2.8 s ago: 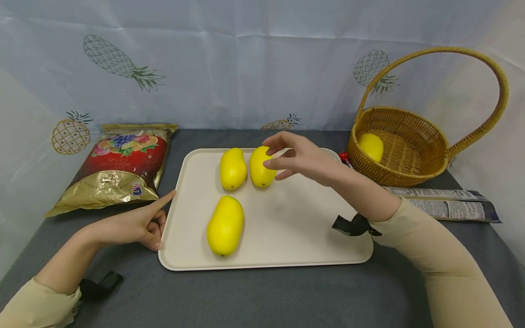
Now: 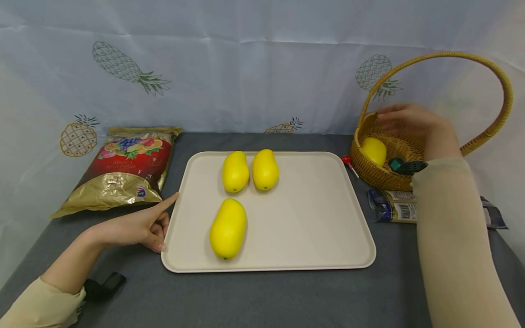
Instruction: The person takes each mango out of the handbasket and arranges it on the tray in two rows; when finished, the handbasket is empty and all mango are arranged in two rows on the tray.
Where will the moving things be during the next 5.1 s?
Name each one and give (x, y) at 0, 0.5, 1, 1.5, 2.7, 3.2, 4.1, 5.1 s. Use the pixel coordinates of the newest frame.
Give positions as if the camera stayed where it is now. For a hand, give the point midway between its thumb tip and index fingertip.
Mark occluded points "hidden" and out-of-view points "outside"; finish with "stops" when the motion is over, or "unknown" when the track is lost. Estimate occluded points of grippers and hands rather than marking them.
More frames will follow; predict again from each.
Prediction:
yellow mango: (374, 151) (374, 151) (374, 151) (374, 152) (383, 140) (380, 123) (327, 136) (291, 175)
right hand: (380, 113) (378, 125) (375, 136) (375, 142) (383, 129) (382, 112) (328, 125) (288, 165)

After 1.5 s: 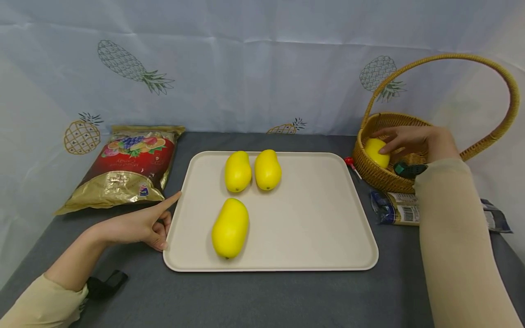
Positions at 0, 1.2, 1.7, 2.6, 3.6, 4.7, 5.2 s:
yellow mango: (377, 153) (387, 142) (385, 125) (332, 136) (295, 175) (279, 207) (275, 219)
right hand: (378, 143) (387, 131) (387, 113) (332, 125) (291, 166) (274, 198) (269, 210)

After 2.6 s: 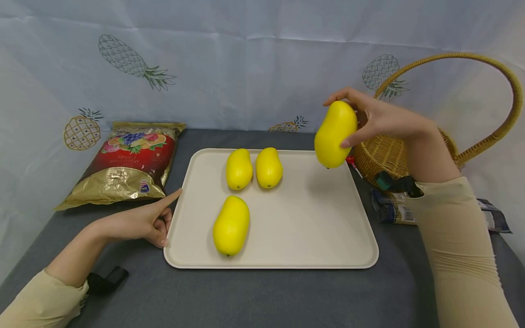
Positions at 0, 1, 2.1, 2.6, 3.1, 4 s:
yellow mango: (336, 135) (297, 173) (281, 205) (277, 217) (275, 222) (272, 224)
right hand: (335, 124) (293, 164) (276, 196) (271, 208) (269, 212) (265, 211)

